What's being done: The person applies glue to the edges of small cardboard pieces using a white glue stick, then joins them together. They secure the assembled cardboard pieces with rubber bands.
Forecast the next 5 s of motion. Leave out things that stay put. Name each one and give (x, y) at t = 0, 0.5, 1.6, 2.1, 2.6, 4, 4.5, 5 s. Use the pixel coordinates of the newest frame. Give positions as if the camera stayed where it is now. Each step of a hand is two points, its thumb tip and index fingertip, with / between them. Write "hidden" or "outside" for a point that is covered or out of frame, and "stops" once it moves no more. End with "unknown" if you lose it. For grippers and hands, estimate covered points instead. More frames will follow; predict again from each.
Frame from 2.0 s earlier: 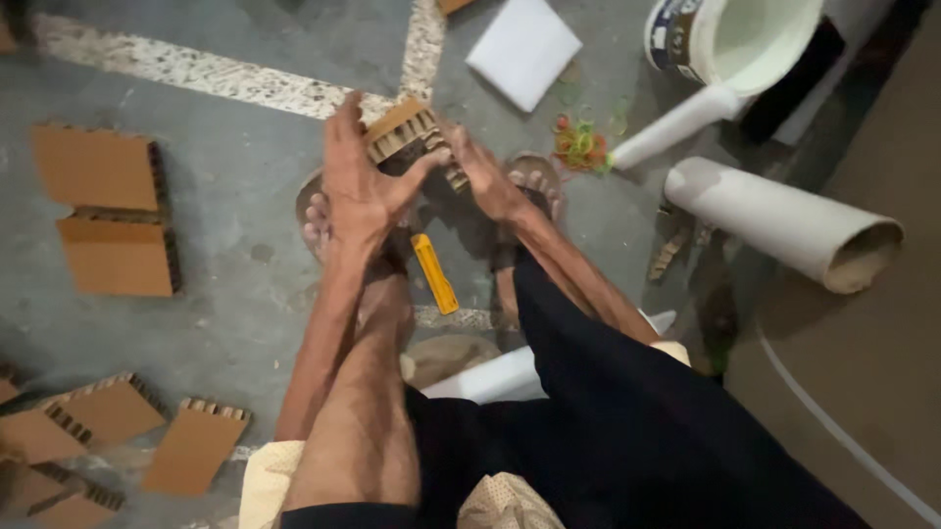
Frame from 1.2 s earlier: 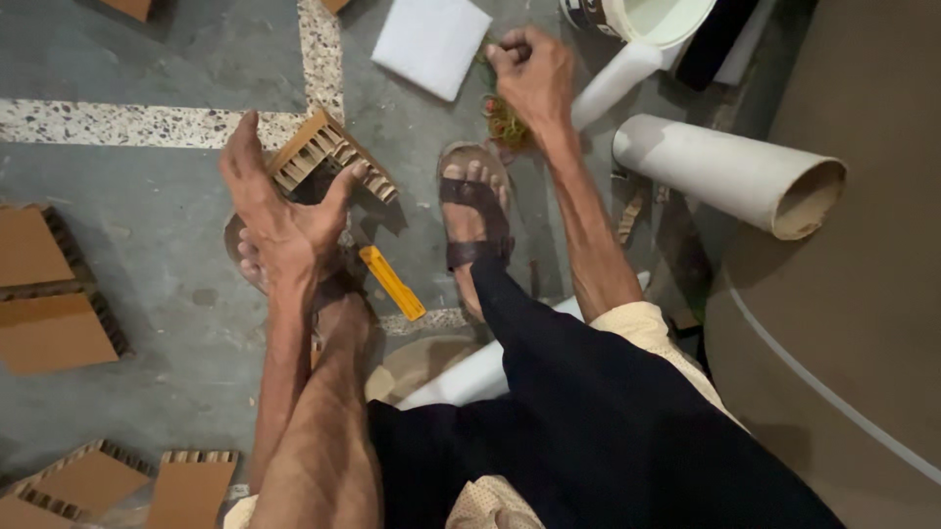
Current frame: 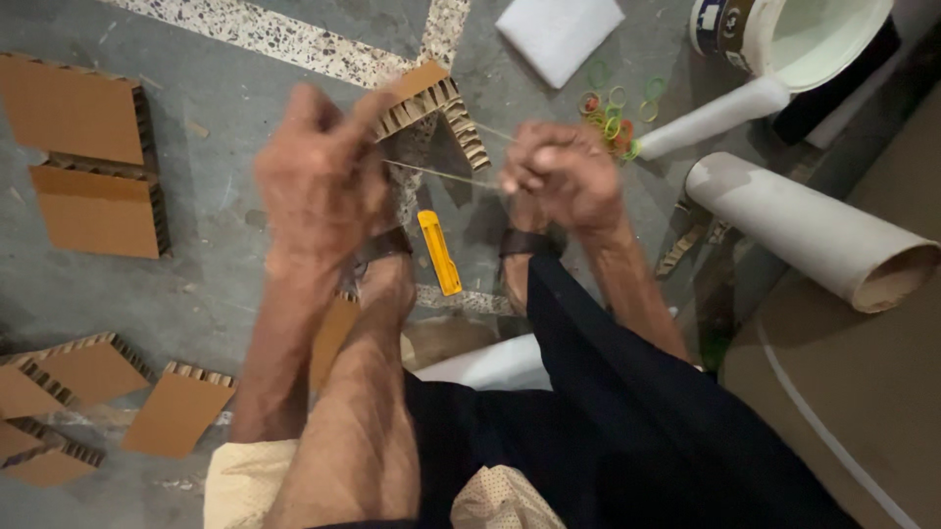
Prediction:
folded honeycomb cardboard corner: (426, 107) (433, 116) (498, 126) hidden hidden hidden hidden hidden
folded honeycomb cardboard corner: outside outside outside outside outside (448, 73) stops
yellow-green rubber band: (448, 165) (437, 164) (498, 111) hidden hidden hidden hidden hidden
yellow-green rubber band: hidden hidden hidden hidden hidden (601, 81) (548, 143) (454, 158)
left hand: (373, 138)/(392, 81) (384, 143)/(398, 89) (441, 146)/(404, 86) (429, 143)/(412, 104) (423, 134)/(375, 69) (469, 103)/(412, 32) (490, 149)/(433, 58) (381, 159)/(411, 103)
right hand: (530, 153)/(509, 142) (478, 182)/(470, 95) (536, 101)/(553, 79) unknown

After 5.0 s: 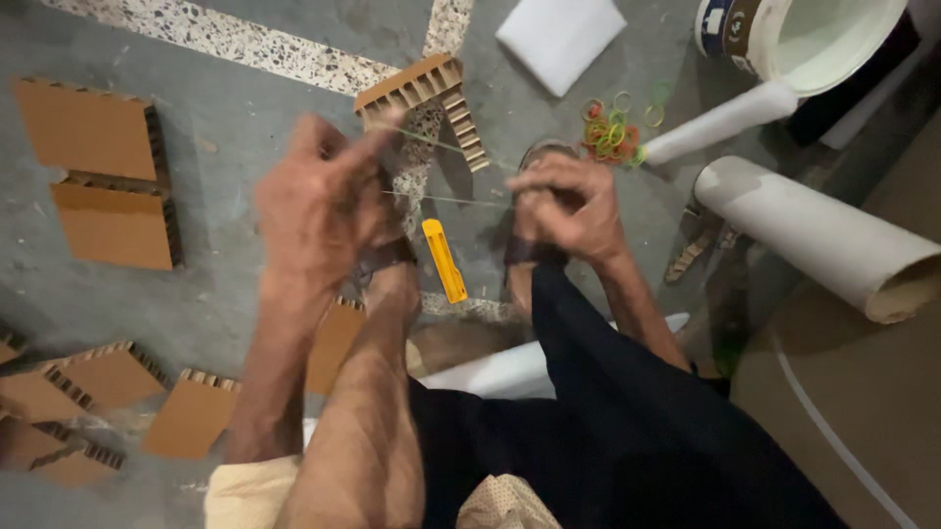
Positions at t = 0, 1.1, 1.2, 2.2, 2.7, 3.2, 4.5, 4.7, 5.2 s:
folded honeycomb cardboard corner: (426, 98) (411, 107) (411, 106) (409, 112) (412, 148) (408, 153) stops
yellow-green rubber band: (448, 175) (404, 167) (404, 168) (408, 77) (413, 142) stops
left hand: (376, 177)/(403, 123) (347, 145)/(381, 55) (345, 143)/(386, 63) (409, 157)/(401, 149) (400, 151)/(350, 108) (387, 144)/(351, 99) (382, 126)/(365, 103) (389, 127)/(371, 106) (386, 129)/(372, 107)
right hand: (526, 200)/(512, 171) (456, 170)/(465, 57) (455, 166)/(463, 57) (457, 199)/(469, 111) (442, 147)/(440, 106) (431, 148)/(433, 111) (416, 132)/(431, 104) (412, 133)/(430, 106) (453, 130)/(457, 81)

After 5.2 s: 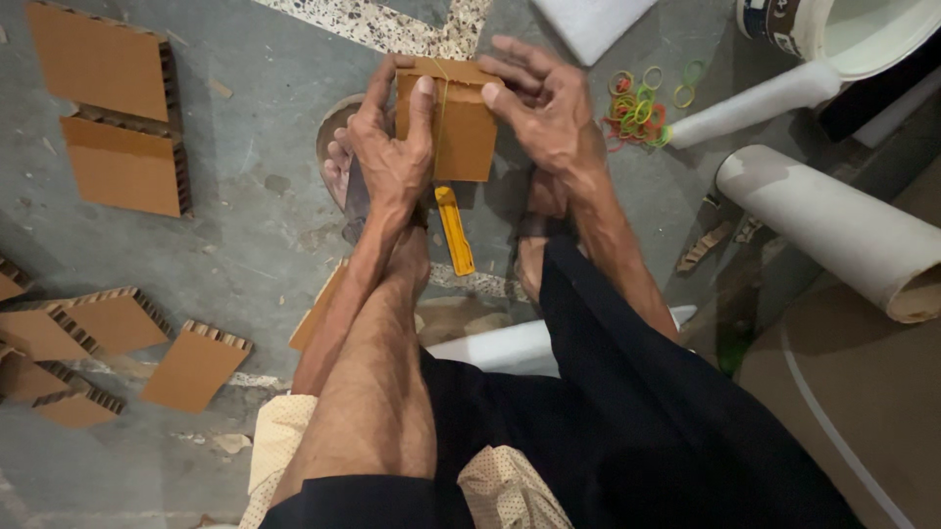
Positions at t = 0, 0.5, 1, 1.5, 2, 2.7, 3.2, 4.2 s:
yellow-green rubber band: (443, 103) (438, 105) (440, 103) (436, 109) (437, 107) (444, 101) (438, 97) (432, 85)
left hand: (425, 85)/(413, 61) (418, 87)/(399, 59) (406, 80)/(400, 57) (401, 81)/(395, 53) (401, 78)/(396, 53) (404, 79)/(396, 54) (398, 79)/(394, 54) (394, 85)/(397, 58)
right hand: (491, 93)/(500, 43) (450, 95)/(499, 12) (488, 92)/(501, 6) (451, 93)/(487, 3) (458, 92)/(485, 9) (510, 194)/(501, 170) (447, 245)/(420, 188) (438, 99)/(444, 104)

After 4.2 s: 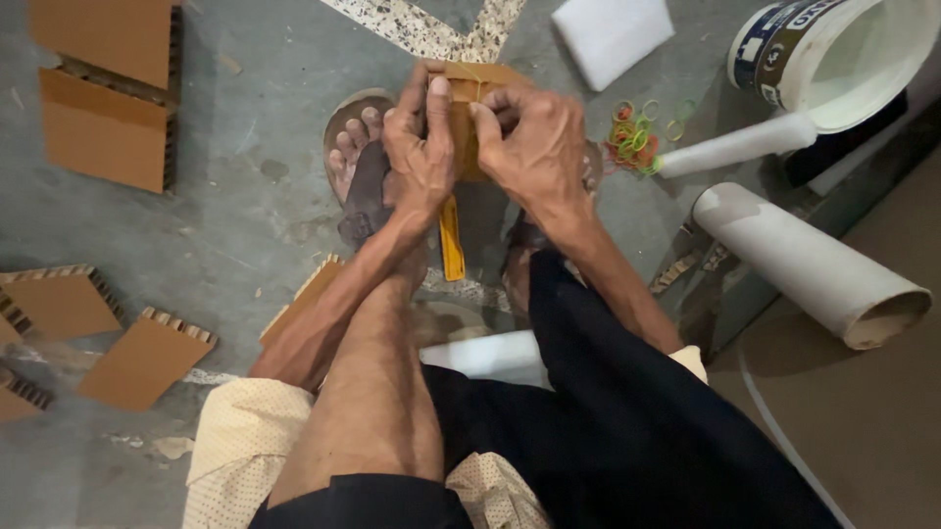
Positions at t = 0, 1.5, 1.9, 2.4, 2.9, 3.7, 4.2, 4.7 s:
folded honeycomb cardboard corner: (473, 115) (473, 98) (478, 98) (484, 106) (505, 119) (508, 147) (482, 120) (467, 87)
yellow-green rubber band: (478, 91) (472, 80) (476, 82) (473, 99) (531, 104) (498, 156) (472, 129) (479, 81)
left hand: (441, 84)/(441, 59) (441, 97)/(442, 74) (444, 97)/(446, 76) (423, 80)/(431, 63) (431, 110)/(431, 80) (461, 157)/(464, 134) (453, 192)/(413, 60) (477, 140)/(434, 60)
right hand: (482, 105)/(484, 111) (474, 87)/(487, 103) (475, 111)/(484, 119) (502, 182)/(532, 176) (566, 138)/(537, 110) (548, 155)/(529, 149) (528, 147)/(513, 132) (505, 118)/(512, 106)

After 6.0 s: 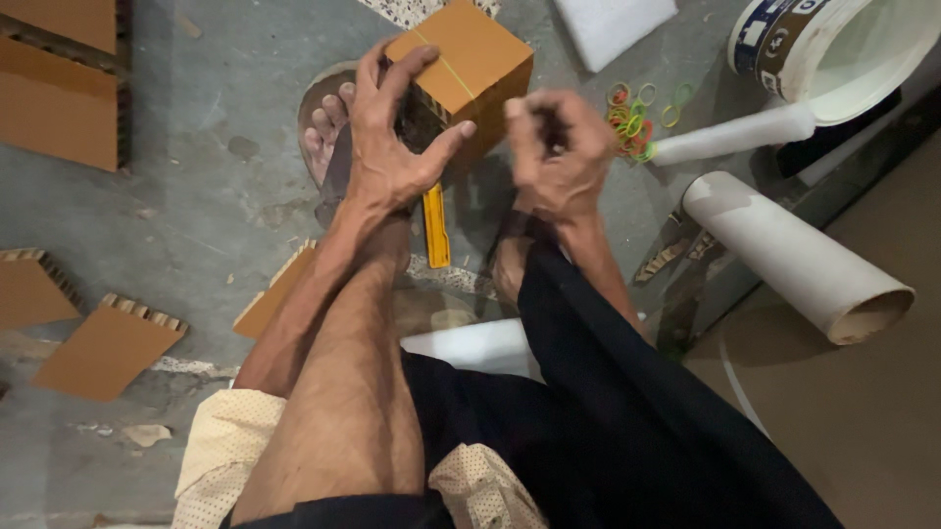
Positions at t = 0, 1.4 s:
folded honeycomb cardboard corner: (462, 76) outside
left hand: (467, 132)/(429, 54) (396, 242)/(394, 233)
right hand: (518, 102)/(527, 104) outside

